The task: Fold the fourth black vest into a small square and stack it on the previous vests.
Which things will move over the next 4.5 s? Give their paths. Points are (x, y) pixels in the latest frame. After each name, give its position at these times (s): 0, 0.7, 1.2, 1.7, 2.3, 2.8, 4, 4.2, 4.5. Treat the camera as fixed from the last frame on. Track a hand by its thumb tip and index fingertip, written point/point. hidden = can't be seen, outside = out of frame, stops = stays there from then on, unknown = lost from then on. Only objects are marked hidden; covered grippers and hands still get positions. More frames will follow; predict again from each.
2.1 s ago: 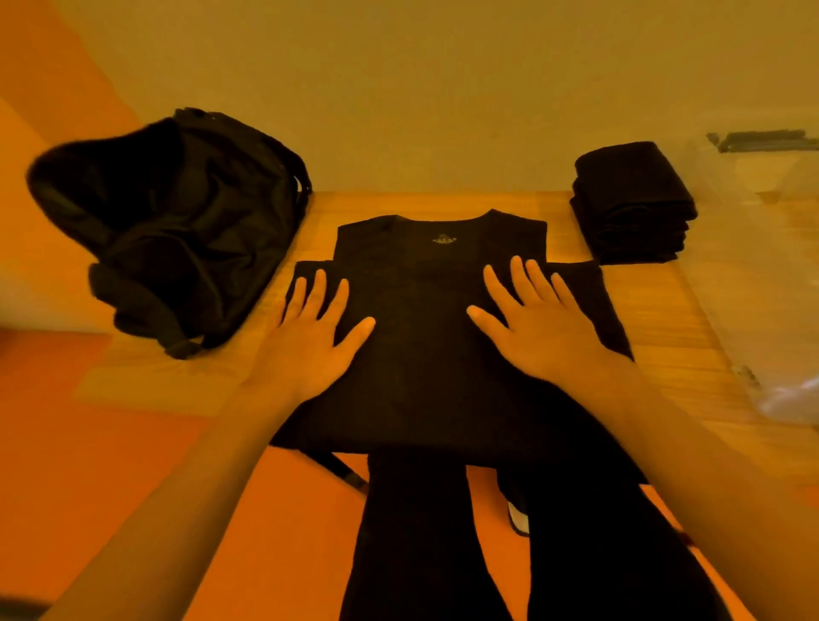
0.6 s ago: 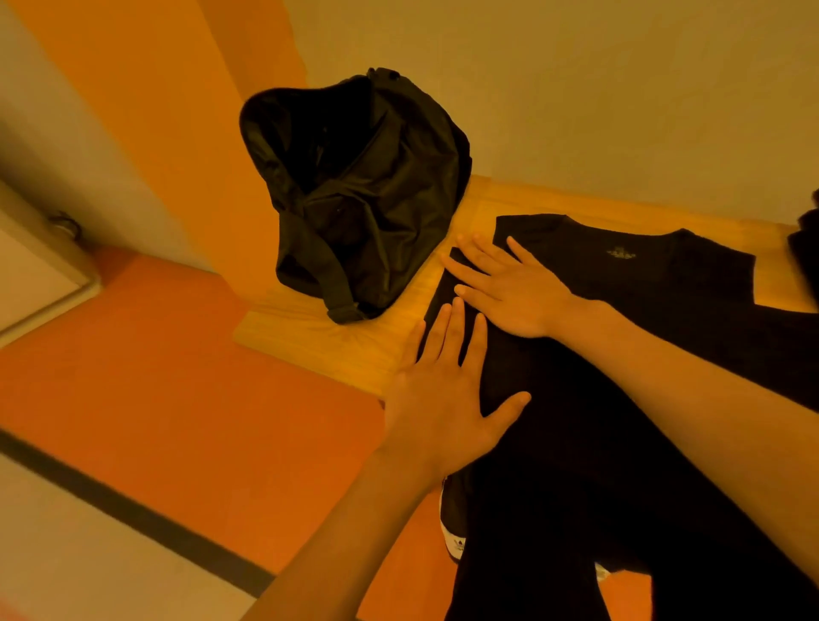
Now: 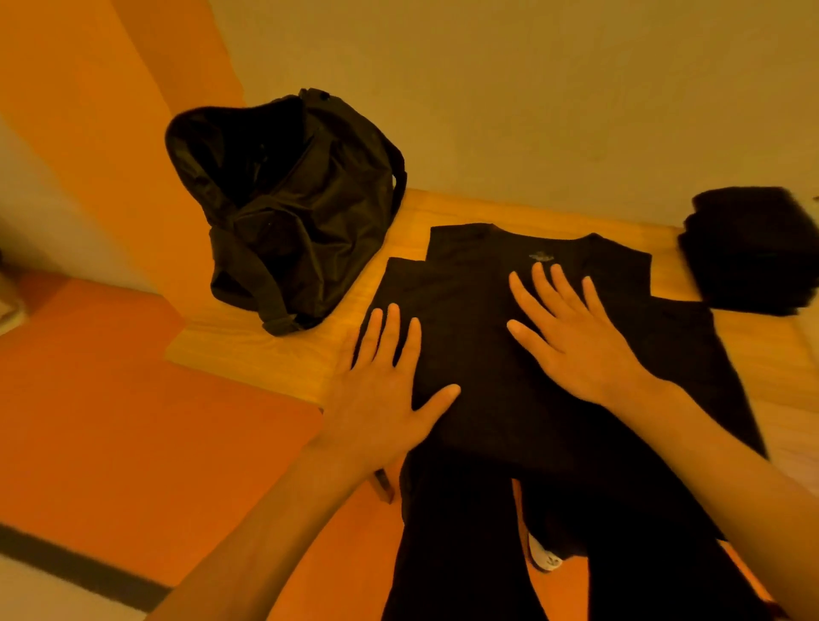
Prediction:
black vest: (535, 369) (535, 369) (535, 369) (535, 369) (535, 358) (542, 324) (535, 347) (537, 360) (537, 360)
left hand: (456, 380)/(415, 313) (527, 371)/(499, 305) (489, 387)/(465, 320) (462, 234)/(458, 224) (474, 217)/(468, 219) (475, 190)/(468, 190) (504, 247)/(500, 229) (510, 282)/(497, 237) (556, 278)/(550, 234)
right hand: (513, 318)/(515, 270) (611, 401)/(613, 339) (700, 444)/(678, 370) (609, 248)/(619, 247) (609, 236)/(616, 236) (611, 203)/(626, 203) (582, 272)/(583, 252) (567, 284)/(578, 253) (634, 324)/(652, 296)

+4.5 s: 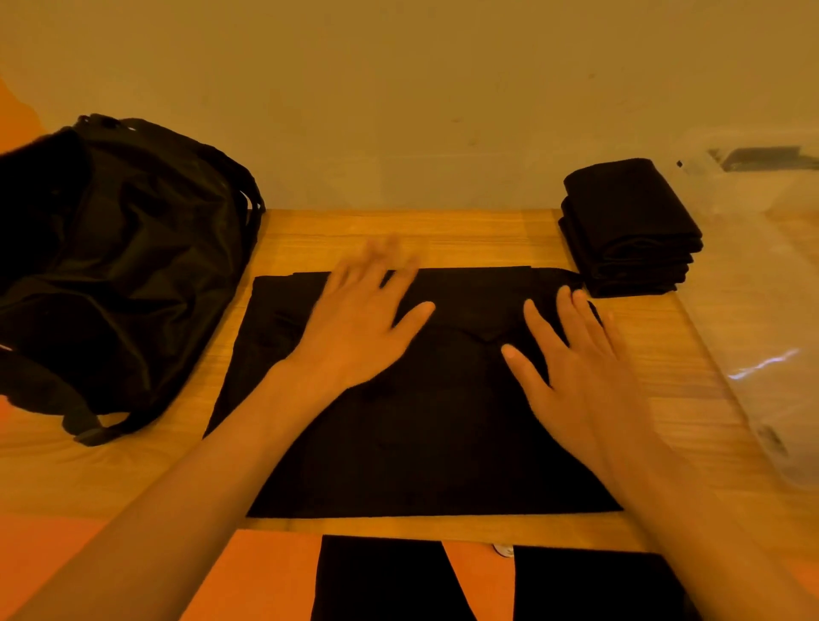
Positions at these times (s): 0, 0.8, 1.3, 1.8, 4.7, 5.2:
black vest: (429, 387) (429, 387) (429, 387) (429, 387) (413, 470) (436, 592)
left hand: (428, 302)/(419, 248) (579, 325)/(586, 285) (583, 326)/(584, 278) (416, 364)/(391, 301) (177, 542)/(187, 522) outside/(167, 617)
right hand: (512, 342)/(533, 299) (524, 427)/(544, 370) (554, 457)/(578, 401) (483, 379)/(499, 311) (659, 579)/(657, 548) (752, 610)/(745, 591)

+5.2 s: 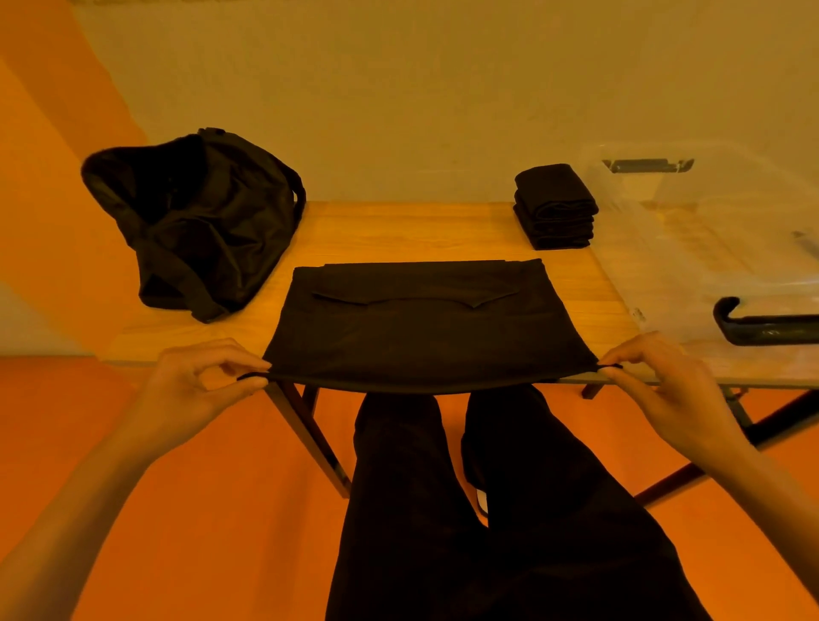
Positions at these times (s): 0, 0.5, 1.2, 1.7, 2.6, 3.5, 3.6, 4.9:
black vest: (426, 325) (421, 283) (421, 267) (423, 272) (404, 264) (404, 264) (407, 268) (431, 292)
left hand: (263, 387)/(272, 371) (287, 262)/(285, 253) (308, 245)/(303, 242) (305, 266)/(299, 253) (364, 284)/(338, 253) (287, 315)/(276, 315) (293, 312)/(281, 310) (324, 274)/(312, 257)
right hand: (602, 366)/(600, 360) (563, 251)/(568, 240) (533, 248)/(549, 246) (528, 251)/(542, 249) (420, 278)/(428, 249) (426, 272)/(437, 241) (400, 282)/(410, 252) (398, 293)/(407, 261)

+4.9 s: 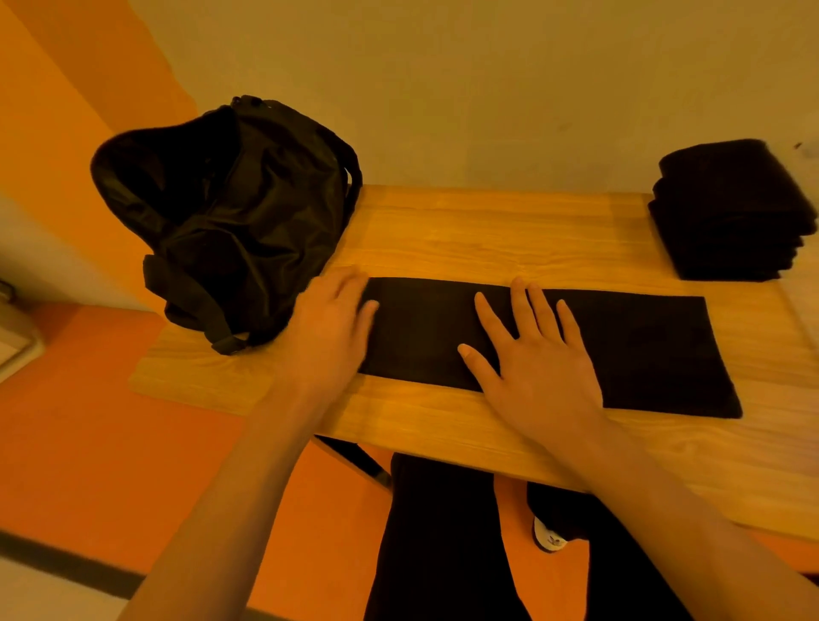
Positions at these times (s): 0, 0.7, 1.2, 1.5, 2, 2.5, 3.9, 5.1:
black vest: (514, 342) (514, 342) (514, 340) (518, 340) (520, 338) (529, 319) (546, 337) (565, 382)
left hand: (371, 303)/(359, 276) (431, 311)/(403, 263) (474, 319)/(402, 273) (481, 303)/(429, 246) (525, 278)/(465, 231) (566, 269)/(551, 208) (473, 476)/(497, 437) (499, 448)/(500, 443)
right hand: (467, 342)/(484, 289) (605, 322)/(624, 274) (574, 384)/(546, 301) (566, 388)/(563, 307) (566, 431)/(534, 337) (498, 388)/(540, 306) (599, 501)/(580, 455) (662, 448)/(637, 447)

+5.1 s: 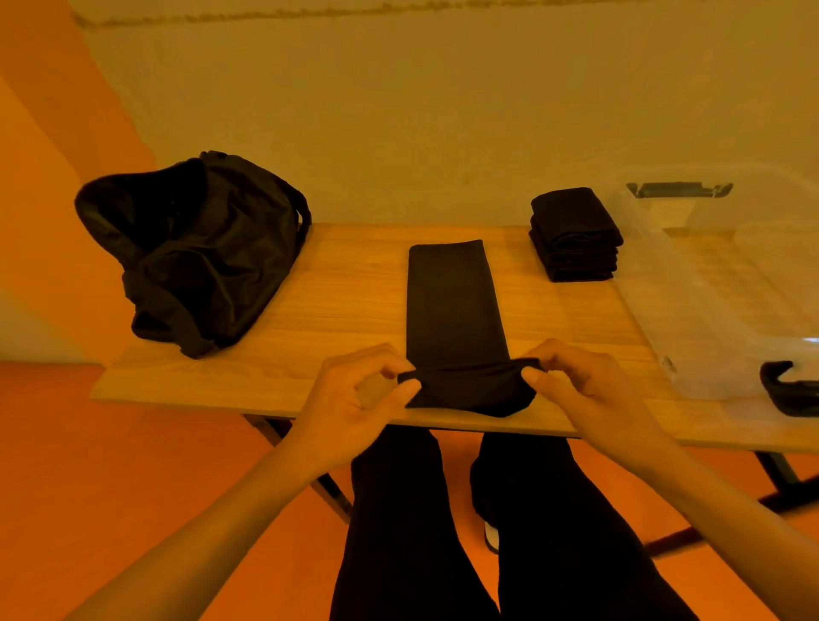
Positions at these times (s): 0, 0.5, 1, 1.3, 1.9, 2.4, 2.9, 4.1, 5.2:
black vest: (457, 330) (455, 318) (454, 314) (455, 312) (456, 312) (455, 311) (455, 311) (457, 341) (457, 335)
left hand: (417, 377)/(419, 381) (411, 325)/(411, 346) (417, 317)/(412, 337) (417, 312)/(412, 331) (415, 298)/(399, 313) (457, 356)/(432, 305) (454, 338)/(432, 287) (423, 245)/(422, 240) (416, 307)/(428, 296)
right hand: (521, 369)/(510, 376) (498, 320)/(498, 343) (493, 320)/(497, 343) (495, 316)/(498, 338) (501, 307)/(507, 331) (461, 352)/(471, 307) (476, 319)/(490, 283) (468, 235)/(474, 239) (495, 308)/(480, 285)

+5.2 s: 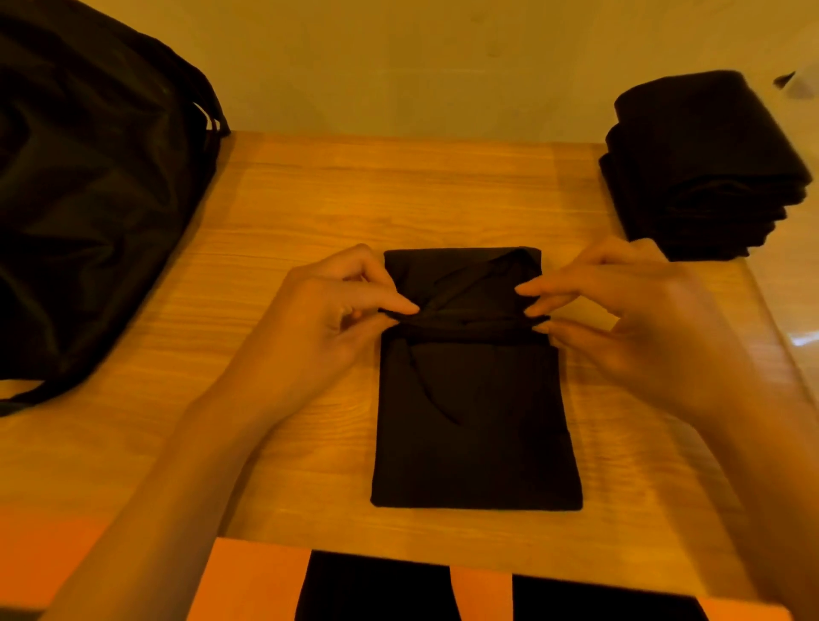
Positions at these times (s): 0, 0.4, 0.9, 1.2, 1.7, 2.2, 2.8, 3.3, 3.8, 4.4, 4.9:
black vest: (471, 376) (471, 377) (470, 383) (468, 385) (468, 385) (468, 385) (468, 385) (468, 385) (466, 390) (465, 394) (469, 397)
left hand: (398, 318)/(421, 299) (404, 326)/(431, 321) (400, 304)/(440, 294) (470, 355)/(490, 300) (394, 388)/(375, 376) (390, 442)/(377, 474) (387, 458)/(368, 501) (383, 340)/(401, 295) (391, 331)/(401, 320) (365, 360)/(391, 353) (360, 342)/(409, 334)
right hand: (543, 329)/(518, 284) (555, 333)/(532, 322) (564, 290)/(548, 274) (529, 281)/(519, 258) (549, 386)/(561, 396) (541, 443)/(553, 472) (537, 481)/(556, 513) (547, 353)/(531, 309) (546, 335)/(542, 323) (554, 373)/(541, 355) (562, 379)/(532, 358)

